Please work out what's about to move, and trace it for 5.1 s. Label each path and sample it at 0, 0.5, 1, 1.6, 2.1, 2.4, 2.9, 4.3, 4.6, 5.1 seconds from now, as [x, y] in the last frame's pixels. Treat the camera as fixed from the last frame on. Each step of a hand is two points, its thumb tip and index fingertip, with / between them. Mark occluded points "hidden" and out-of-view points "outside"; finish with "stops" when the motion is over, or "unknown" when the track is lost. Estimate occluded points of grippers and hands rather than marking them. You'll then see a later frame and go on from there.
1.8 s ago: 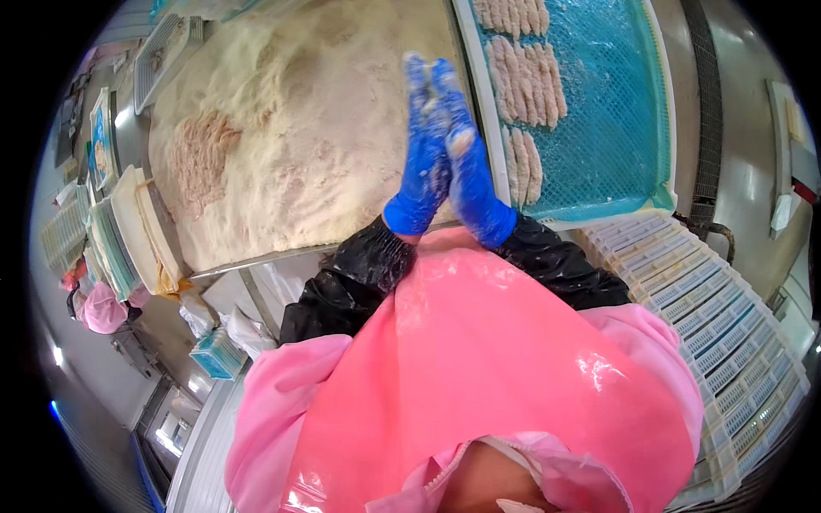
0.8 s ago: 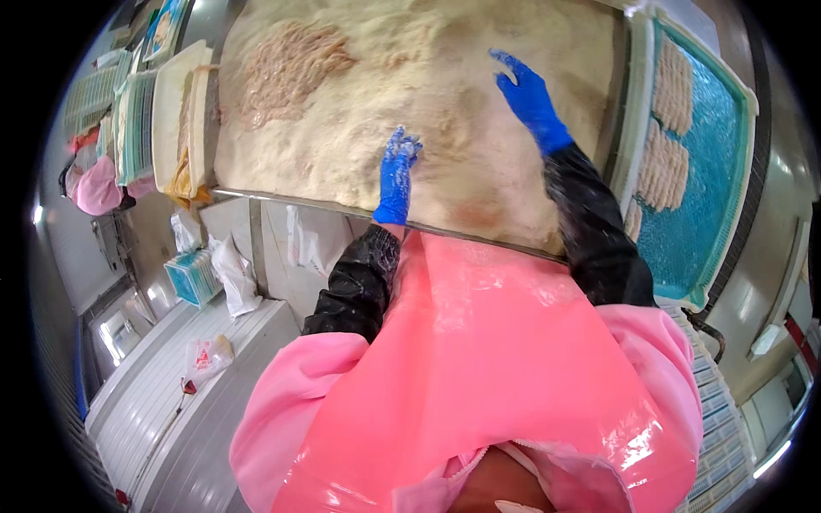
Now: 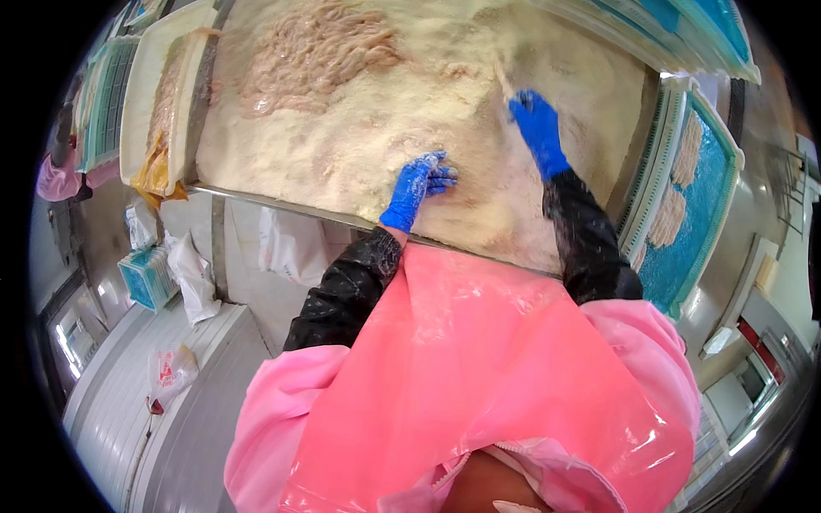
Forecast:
breaded chicken strip: [503, 80] [502, 158] [521, 171] [547, 190] [708, 153] [691, 153] [700, 156] stops
breaded chicken strip: hidden hidden hidden hidden hidden hidden hidden [424, 154] [443, 156] [427, 163]
left hand: [435, 157]/[446, 154] [492, 115]/[494, 97] [505, 147]/[498, 124] [474, 141]/[499, 151] [462, 135]/[481, 145] [464, 136]/[482, 146] [470, 149]/[482, 150] [406, 129]/[415, 110] [420, 128]/[420, 106] [435, 149]/[447, 114]
right hand: [510, 103]/[515, 106] [519, 129]/[526, 114] [486, 144]/[496, 119] [557, 179]/[542, 173] [702, 163]/[704, 159] [699, 145]/[697, 140] [534, 94]/[533, 71] [460, 109]/[461, 96] [460, 177]/[463, 158] [436, 176]/[437, 124]

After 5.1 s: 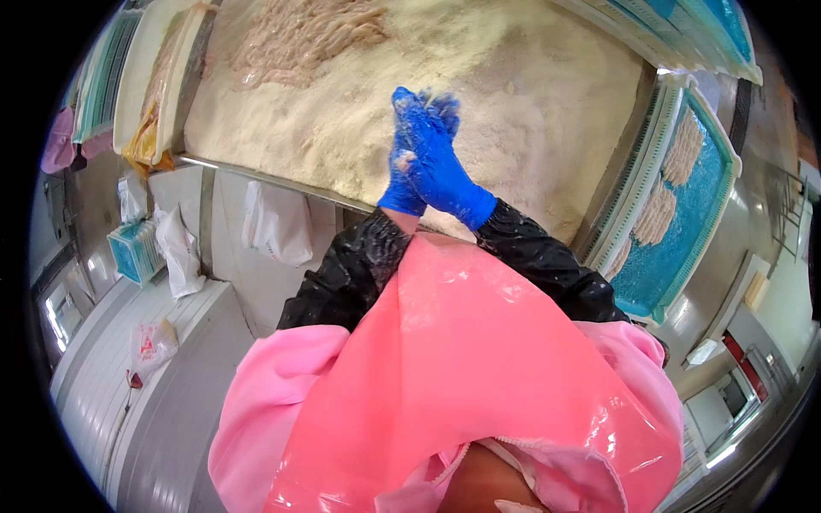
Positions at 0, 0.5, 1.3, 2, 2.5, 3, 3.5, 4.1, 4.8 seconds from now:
left hand: [406, 124]/[422, 90] [371, 121]/[387, 103] [386, 105]/[403, 90] [377, 113]/[396, 95] [376, 110]/[392, 92] [389, 103]/[396, 85] [373, 112]/[382, 92] [387, 99]/[388, 78] [529, 159]/[524, 114]
right hand: [404, 150]/[409, 99] [463, 76]/[464, 61] [536, 136]/[532, 122] [505, 134]/[510, 122] [490, 136]/[493, 126] [433, 156]/[428, 150] [438, 84]/[444, 74] [414, 152]/[418, 146] [570, 198]/[562, 131]

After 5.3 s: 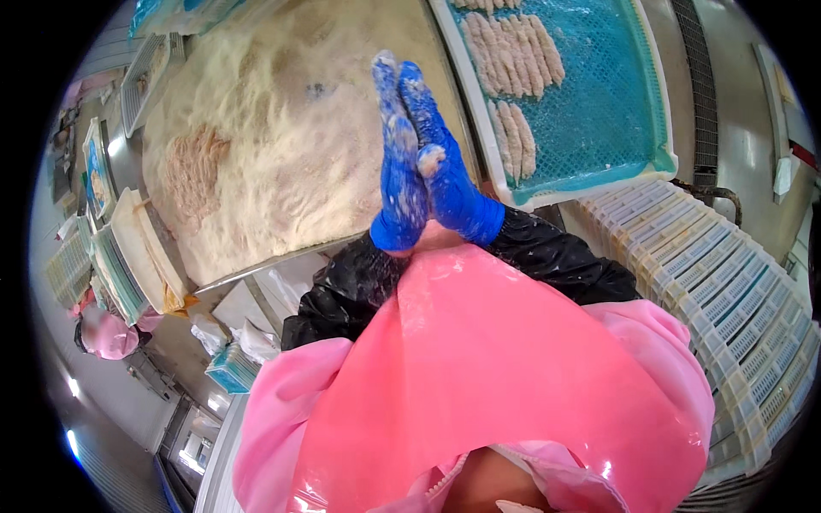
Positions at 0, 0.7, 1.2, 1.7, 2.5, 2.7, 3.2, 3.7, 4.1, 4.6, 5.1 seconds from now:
breaded chicken strip: hidden [529, 134] [547, 137] stops
left hand: [377, 151]/[384, 128] [373, 150]/[349, 120] [411, 152]/[386, 123] [306, 136]/[303, 116] [251, 93]/[240, 81] [269, 71]/[248, 57] [227, 70]/[209, 66] [173, 124]/[171, 116] [174, 88]/[174, 97] [243, 58]/[233, 46] [315, 129]/[300, 98]
right hand: [413, 158]/[413, 85] [566, 129]/[552, 100] [501, 186]/[490, 142] [362, 134]/[344, 116] [369, 29]/[367, 8] outside [361, 11]/outside [357, 11]/outside [353, 13]/outside [356, 18]/[344, 1] [325, 65]/[308, 50]

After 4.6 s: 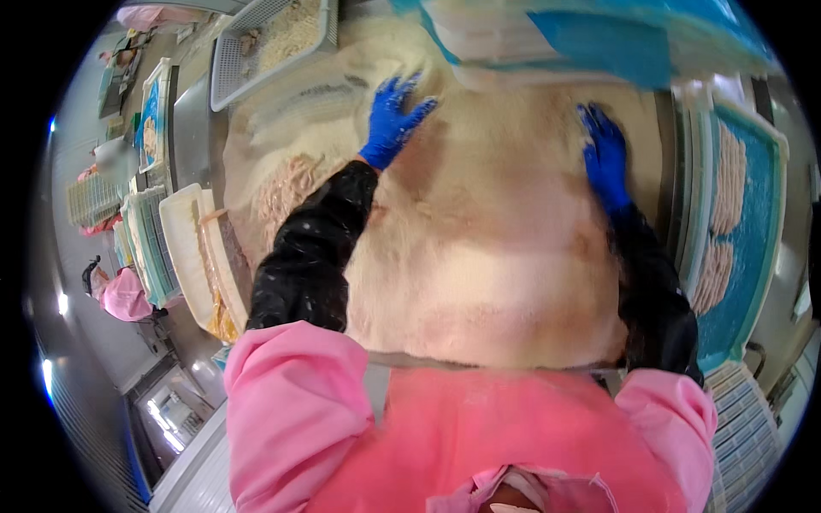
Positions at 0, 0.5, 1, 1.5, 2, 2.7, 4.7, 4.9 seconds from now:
heap of raw chicken strips: [290, 187] [290, 187] [290, 187] [290, 187] [306, 192] [470, 164] stops
left hand: [430, 105]/[419, 78] [504, 249]/[502, 207] [424, 307]/[421, 283] [272, 192]/[264, 175] [302, 159]/[317, 155] [420, 159]/[421, 126] [412, 262]/[443, 261] [434, 275]/[442, 265]
right hand: [584, 139]/[580, 110] [526, 168]/[514, 140] [526, 266]/[508, 250] [400, 189]/[392, 176] [359, 144]/[344, 150] [555, 214]/[569, 189] [480, 243]/[477, 225] [510, 215]/[511, 199]

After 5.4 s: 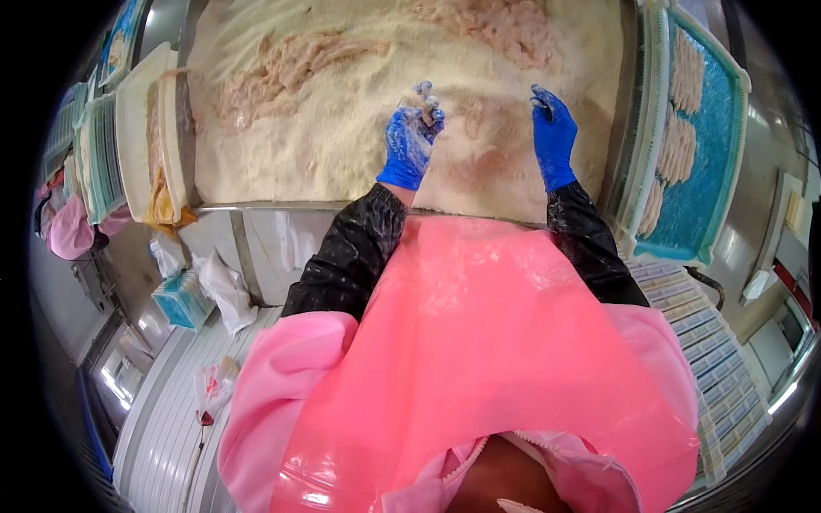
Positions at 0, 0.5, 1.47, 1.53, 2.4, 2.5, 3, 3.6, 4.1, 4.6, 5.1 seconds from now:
breaded chicken strip: [421, 106] [423, 126] [417, 134] [418, 136] [487, 143] [514, 143] [623, 148] [699, 162] [696, 155] stops
breaded chicken strip: hidden hidden hidden hidden hidden hidden hidden hidden hidden [541, 63] [494, 113]
left hand: [414, 107]/[424, 90] [413, 113]/[427, 94] [397, 116]/[419, 100] [397, 119]/[417, 101] [485, 122]/[504, 102] [505, 123]/[522, 107] [601, 151]/[602, 124] [611, 115]/[615, 106] [396, 108]/[368, 94] [453, 150]/[462, 129] [459, 123]/[464, 102]
right hand: [531, 106]/[533, 90] [475, 150]/[475, 130] [484, 126]/[474, 111] [476, 130]/[472, 112] [512, 153]/[520, 114] [541, 162]/[539, 109] [633, 182]/[635, 132] [714, 162]/[705, 133] [550, 80]/[548, 65] [540, 64]/[537, 50] [521, 139]/[509, 124]

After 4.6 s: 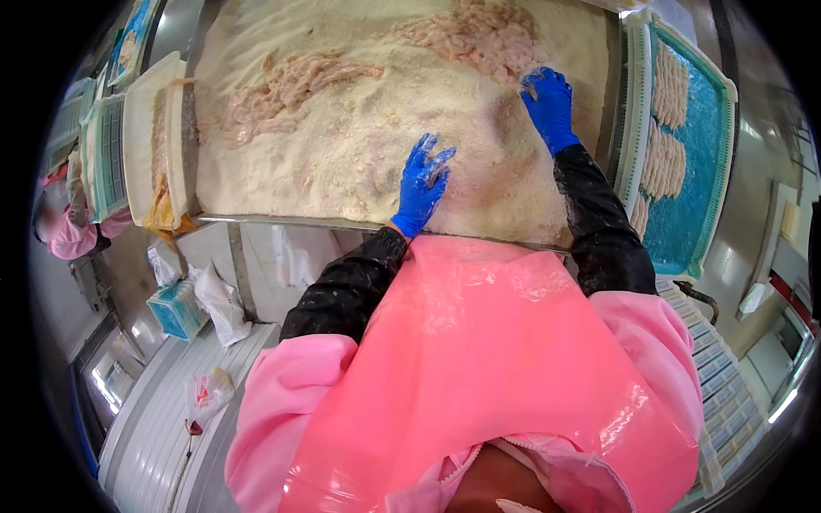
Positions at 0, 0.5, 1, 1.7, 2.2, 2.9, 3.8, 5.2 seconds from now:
breaded chicken strip: [530, 87] [484, 136] [476, 147] [584, 166] [684, 172] stops
left hand: [443, 171]/[452, 151] [449, 144]/[454, 124] [461, 123]/[479, 121] [469, 143]/[476, 130] [451, 135]/[462, 130] [448, 153]/[454, 146] [454, 139]/[458, 124] [470, 133]/[497, 130]
right hand: [528, 88]/[526, 75] [509, 160]/[497, 146] [471, 146]/[486, 117] [602, 173]/[581, 169] [685, 165]/[685, 155] [535, 111]/[541, 99] [501, 188]/[508, 181] [469, 161]/[478, 129]

